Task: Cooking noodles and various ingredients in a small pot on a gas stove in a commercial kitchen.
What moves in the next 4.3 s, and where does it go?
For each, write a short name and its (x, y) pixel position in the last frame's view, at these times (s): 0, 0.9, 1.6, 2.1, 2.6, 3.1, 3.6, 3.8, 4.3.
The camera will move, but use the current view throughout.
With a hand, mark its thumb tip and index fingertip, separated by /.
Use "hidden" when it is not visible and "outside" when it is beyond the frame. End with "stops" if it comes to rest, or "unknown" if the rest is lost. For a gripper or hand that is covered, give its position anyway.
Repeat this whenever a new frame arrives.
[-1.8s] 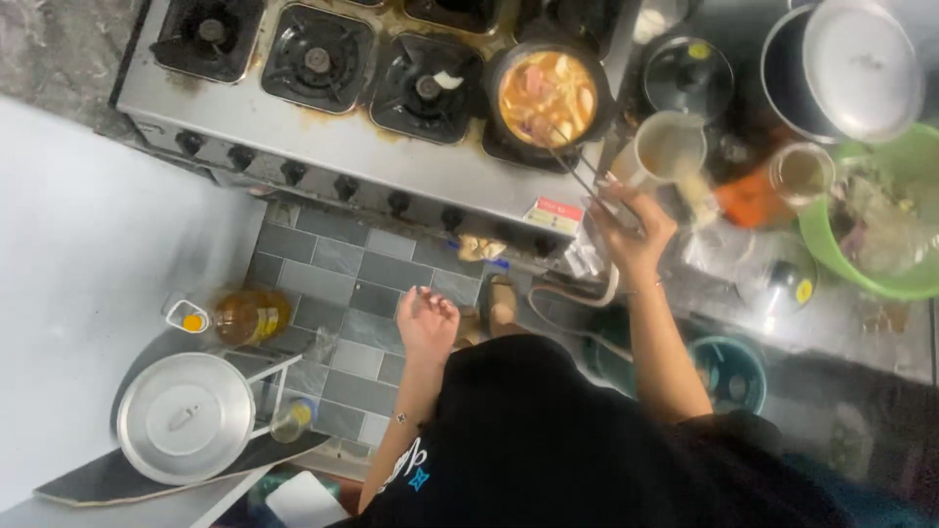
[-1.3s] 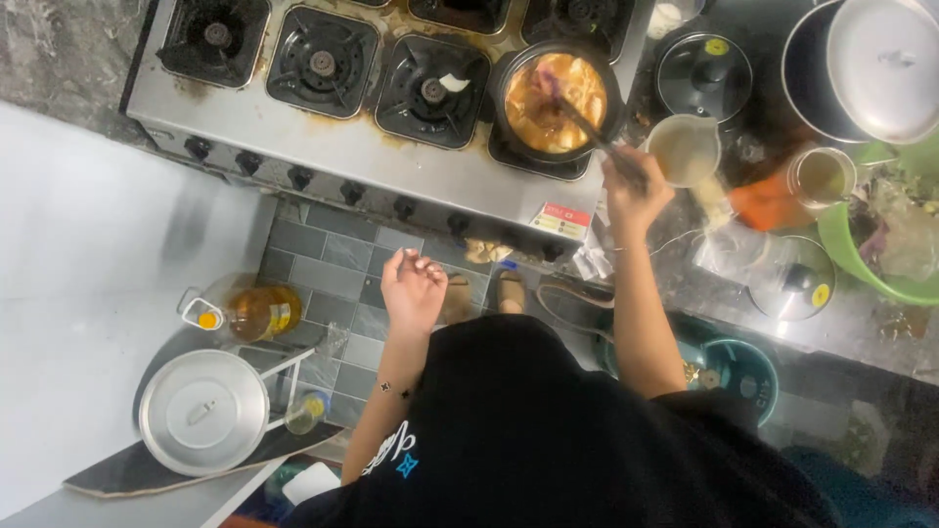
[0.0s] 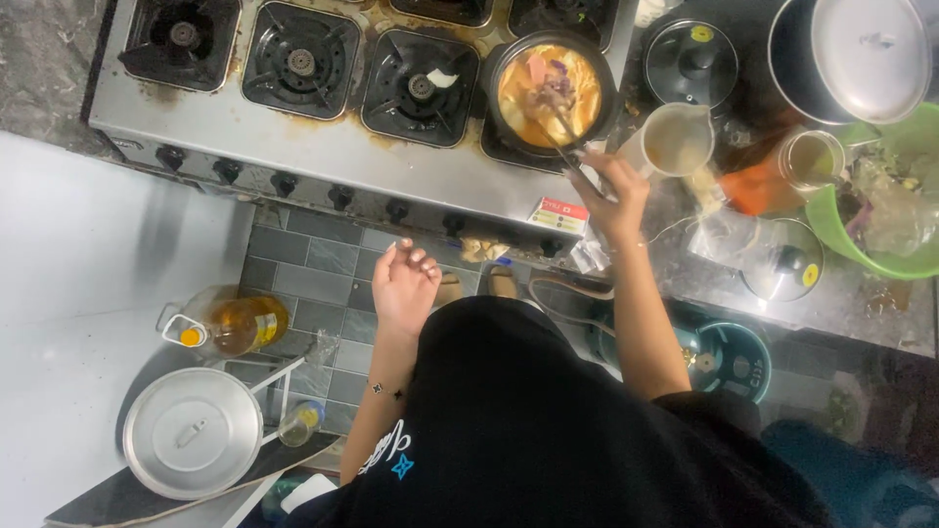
metal tongs: (575, 150) (599, 144) (628, 118) (577, 140) (579, 137) (621, 126) (575, 135) (579, 135) (637, 114)
left hand: (393, 247)/(404, 248) (383, 264)/(393, 264) (375, 264)/(384, 266) (378, 262)/(388, 263) (380, 265)/(388, 267) (379, 265)/(387, 267) (380, 265)/(387, 267) (378, 262)/(386, 264) (361, 267)/(370, 268)
right hand: (574, 173)/(586, 160) (602, 151)/(618, 144) (636, 136)/(657, 130) (576, 154)/(587, 145) (586, 153)/(599, 143) (646, 129)/(659, 128) (578, 141)/(592, 136) (581, 141)/(596, 136) (658, 110)/(673, 110)

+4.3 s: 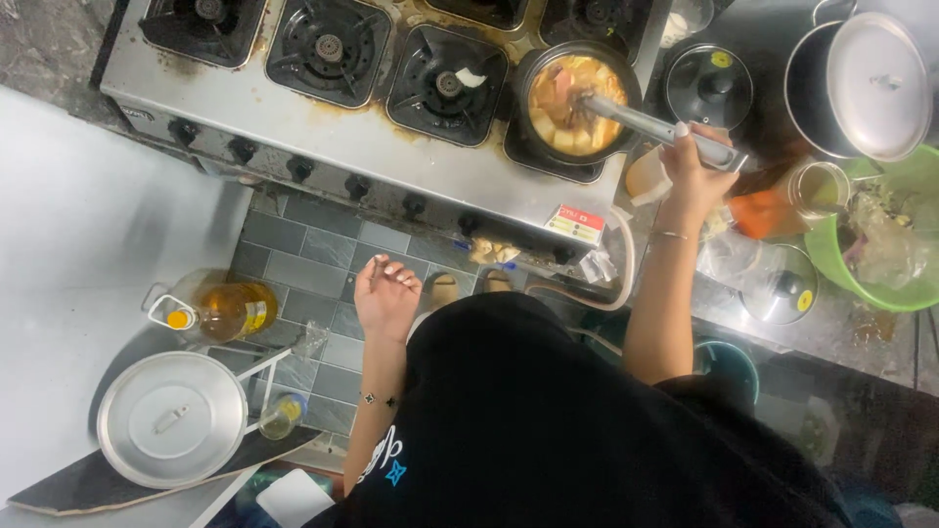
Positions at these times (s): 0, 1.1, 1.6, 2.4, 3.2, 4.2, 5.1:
metal tongs: (660, 131) (595, 159) (603, 151) (609, 145) (602, 142) (595, 140) (619, 152)
left hand: (372, 261)/(381, 262) (389, 247)/(396, 251) (384, 256)/(391, 258) stops
right hand: (682, 129)/(696, 130) (592, 174)/(607, 158) (607, 171)/(624, 155) (618, 160)/(639, 148) (606, 159)/(626, 150) (594, 153)/(607, 141) (627, 173)/(644, 166)

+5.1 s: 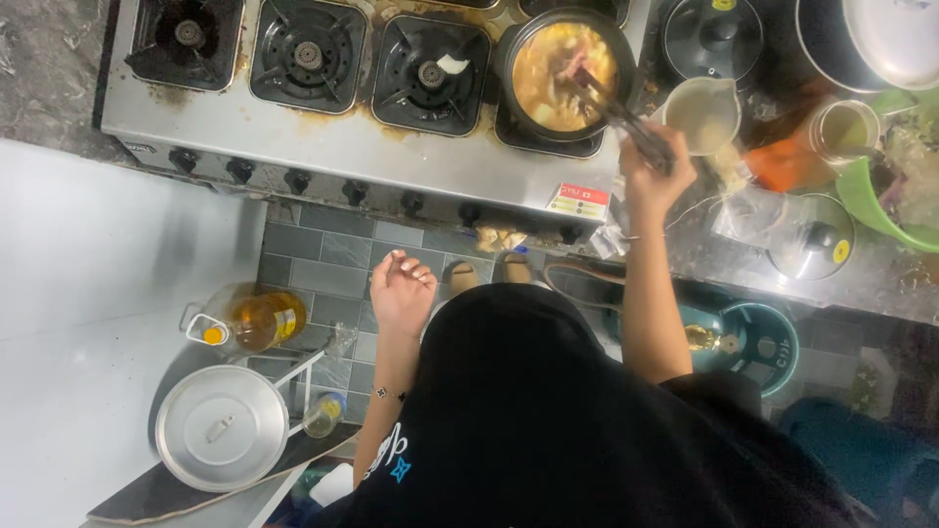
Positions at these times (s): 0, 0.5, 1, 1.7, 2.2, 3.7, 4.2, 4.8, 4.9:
metal tongs: (621, 117) (623, 118) (610, 156) (713, 233) (677, 195) (662, 190) stops
round yellow instant noodle block: hidden hidden hidden hidden hidden hidden hidden (538, 278) (583, 297)
clear plastic storage box with blue latches: (502, 241) (502, 241) (502, 241) (502, 241) (502, 241) (456, 259) (459, 231) (508, 216) (520, 223)
left hand: (389, 257)/(396, 259) (386, 259)/(391, 262) (399, 252)/(406, 256) (463, 261)/(466, 268) (491, 231)/(491, 227) (468, 282)/(468, 268) (464, 282)/(469, 264) (464, 247)/(472, 246) (475, 241)/(479, 252)
right hand: (629, 139)/(646, 129) (626, 136)/(648, 126) (613, 186)/(636, 174) (687, 247)/(710, 241) (656, 234)/(643, 219) (504, 250)/(502, 237) (494, 229)/(495, 223) (540, 293)/(541, 289) (583, 310)/(583, 308)

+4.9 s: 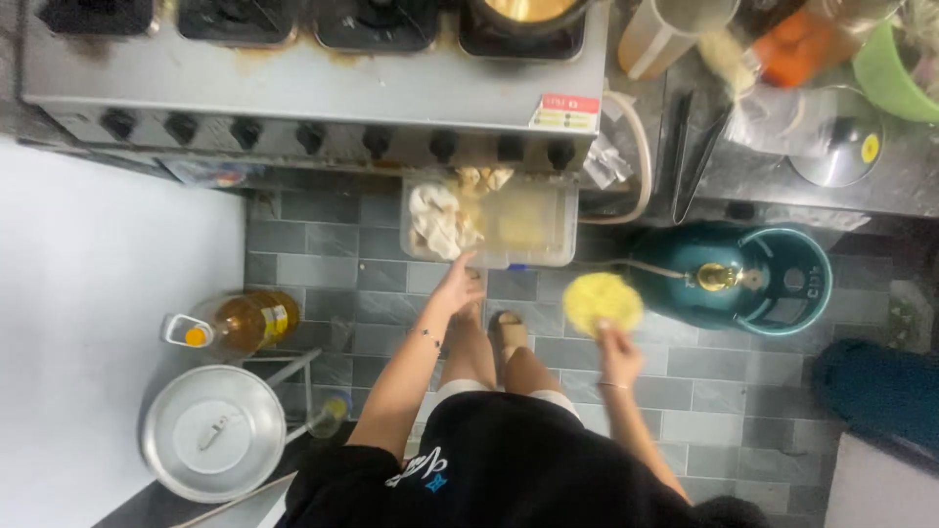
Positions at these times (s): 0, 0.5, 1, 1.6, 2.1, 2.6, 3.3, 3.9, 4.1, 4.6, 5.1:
metal tongs: (693, 158) (693, 158) (693, 158) (806, 230) (841, 144) (689, 41) (715, 46) (652, 144) (638, 153) (779, 91) (720, 95)
round yellow instant noodle block: (602, 304) outside (653, 35) (653, 35) (653, 35) (653, 35) (653, 35) (653, 35) (660, 47) (700, 12) (638, 32)
clear plastic storage box with blue latches: (490, 220) (537, 267) (611, 291) (788, 327) (798, 315) (700, 289) (674, 268) (705, 279) (713, 290) (718, 299) (716, 298)
left hand: (469, 251)/(477, 262) (495, 266)/(507, 266) (483, 266)/(497, 259) (626, 256)/(630, 245) (701, 247)/(709, 232) (545, 242)/(566, 232) (510, 236)/(532, 224) (523, 259)/(539, 246) (520, 263)/(537, 248) stops
right hand: (603, 320)/(604, 318) outside (811, 194)/(812, 190) (886, 263)/(910, 257) outside outside (735, 26)/(773, 12) (676, 181)/(699, 162) (680, 186)/(684, 172) (874, 95)/(899, 103) (798, 109)/(804, 108)

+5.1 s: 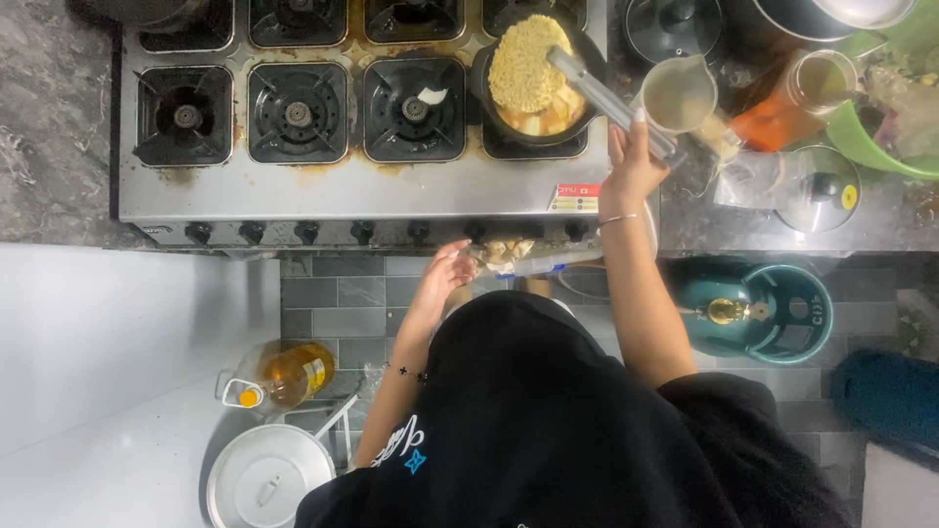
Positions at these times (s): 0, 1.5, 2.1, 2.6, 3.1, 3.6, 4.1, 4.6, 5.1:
metal tongs: (613, 106) (648, 86) (605, 123) (597, 120) (649, 91) (623, 104) (641, 86) (684, 68) (692, 91)
round yellow instant noodle block: (528, 65) (585, 45) (542, 59) (543, 62) (554, 60) (553, 61) (559, 45) (583, 55) (580, 65)
left hand: (451, 256)/(467, 245) (450, 262)/(464, 252) (449, 261)/(463, 250) (448, 262)/(461, 251) (449, 263)/(462, 251) (451, 254)/(464, 244) (454, 237)/(467, 226) (451, 244)/(464, 233) (457, 246)/(470, 238)
right hand: (640, 119)/(650, 117) (649, 91)/(676, 95) (601, 141)/(629, 136) (590, 143)/(608, 127) (651, 100)/(675, 88) (606, 110)/(627, 93) (614, 88)/(638, 72) (717, 60)/(744, 72) (705, 99)/(737, 96)

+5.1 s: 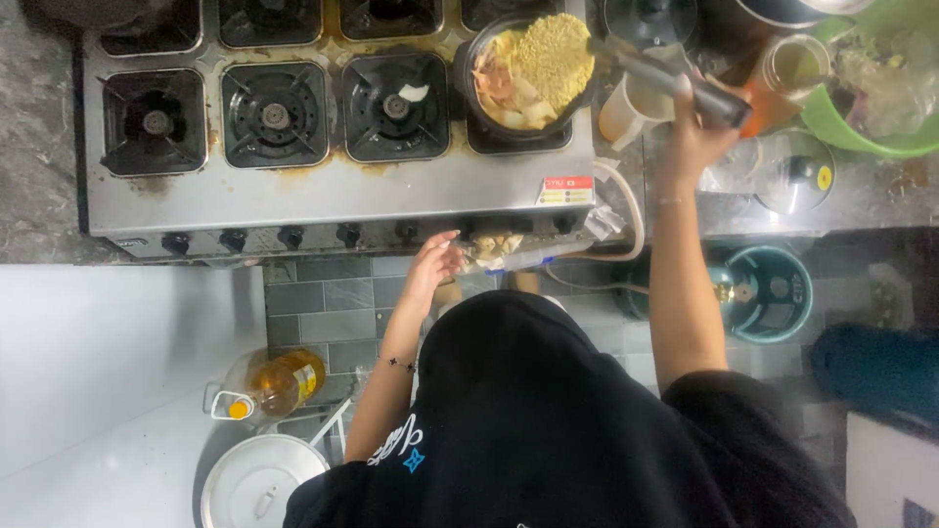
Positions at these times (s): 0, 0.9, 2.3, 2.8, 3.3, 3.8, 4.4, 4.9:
metal tongs: (669, 79) (623, 107) (548, 119) (581, 96) (554, 126) (572, 152) (590, 181) (596, 203)
round yellow instant noodle block: (556, 57) (548, 73) (541, 80) stops
clear plastic storage box with blue latches: (525, 251) (523, 255) (522, 256) (520, 256) (518, 257) (544, 252) (506, 265) (506, 265)
left hand: (443, 245)/(455, 236) (423, 258)/(435, 245) (425, 255)/(437, 244) (419, 258)/(430, 246) (419, 254)/(431, 243) (500, 227)/(526, 229) (582, 203)/(605, 213) (608, 240)/(614, 227)
right hand: (682, 87)/(713, 82) (627, 117)/(648, 117) (541, 138)/(566, 121) (587, 108)/(603, 109) (559, 147)/(573, 131) (582, 205)/(581, 191) (695, 161)/(698, 147) (774, 126)/(853, 119)

